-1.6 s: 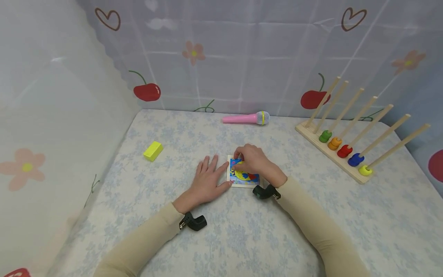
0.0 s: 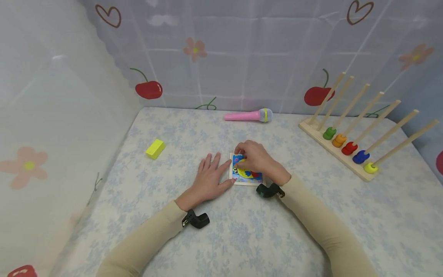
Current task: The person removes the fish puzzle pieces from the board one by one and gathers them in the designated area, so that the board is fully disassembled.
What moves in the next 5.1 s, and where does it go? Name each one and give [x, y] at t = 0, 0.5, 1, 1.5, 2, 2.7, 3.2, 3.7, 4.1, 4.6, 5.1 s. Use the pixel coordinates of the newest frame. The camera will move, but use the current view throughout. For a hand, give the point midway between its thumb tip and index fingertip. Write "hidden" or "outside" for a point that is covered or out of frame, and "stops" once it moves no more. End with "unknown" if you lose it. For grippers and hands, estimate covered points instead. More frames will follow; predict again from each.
blue fish-tail corner puzzle piece: [237, 158] [239, 155] [268, 138] [280, 158] [277, 160] stops
right hand: [237, 161] [239, 154] [269, 138] [280, 157] [277, 158] [277, 157] [278, 158] [279, 159] [279, 159] [279, 159] [279, 154]

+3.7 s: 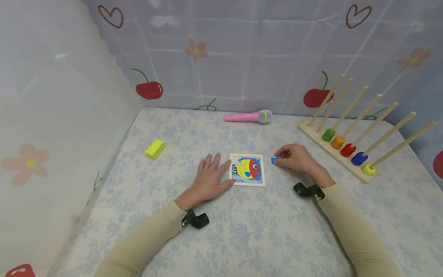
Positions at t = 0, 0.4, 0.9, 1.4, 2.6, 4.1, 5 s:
yellow and blue fish-back puzzle piece: [246, 161] [246, 161] [246, 161] [246, 161] [246, 161] [270, 141] [290, 158]
right hand: [278, 159] [278, 160] [278, 160] [278, 155] [248, 162] [271, 143] [293, 157]

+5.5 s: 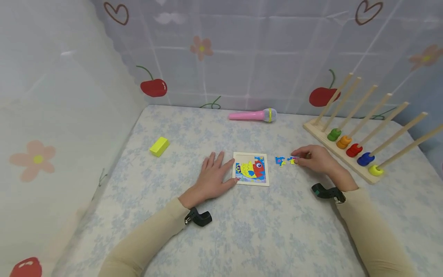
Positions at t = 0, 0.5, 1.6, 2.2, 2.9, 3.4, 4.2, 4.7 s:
right hand: [296, 158] [295, 158] [295, 158] [295, 159] [271, 153] [259, 159] stops

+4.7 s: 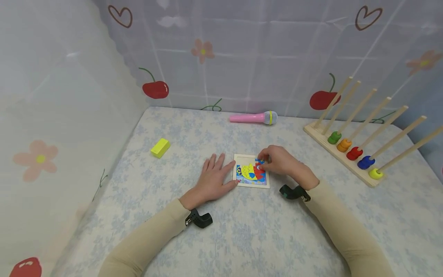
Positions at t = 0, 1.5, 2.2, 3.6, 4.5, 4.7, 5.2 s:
red and blue fish-eye puzzle piece: [260, 162] [260, 163] [260, 161] [261, 161] [261, 161] [260, 160] [301, 156]
right hand: [260, 164] [261, 164] [260, 163] [260, 163] [259, 163] [261, 161] [301, 156]

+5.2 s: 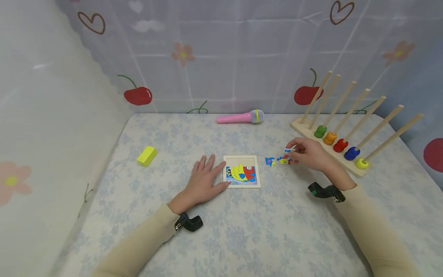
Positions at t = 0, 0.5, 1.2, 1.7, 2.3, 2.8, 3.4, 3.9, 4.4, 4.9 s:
red and blue fish-eye puzzle piece: [289, 153] [298, 156] [296, 160] stops
right hand: [288, 153] [297, 156] [297, 158] [298, 157] [299, 153] [296, 150] [266, 148] [232, 159] [231, 169] [232, 173]

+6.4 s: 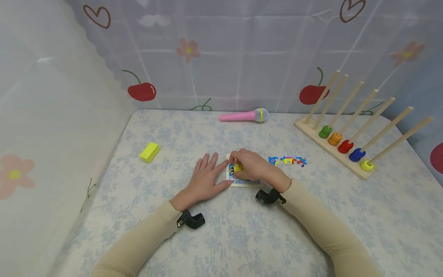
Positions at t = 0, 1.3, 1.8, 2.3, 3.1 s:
yellow puzzle piece with black markings: [235, 168] [234, 169] [235, 164] [263, 151] [277, 171]
right hand: [235, 171] [236, 170] [238, 164] [266, 152] [282, 170]

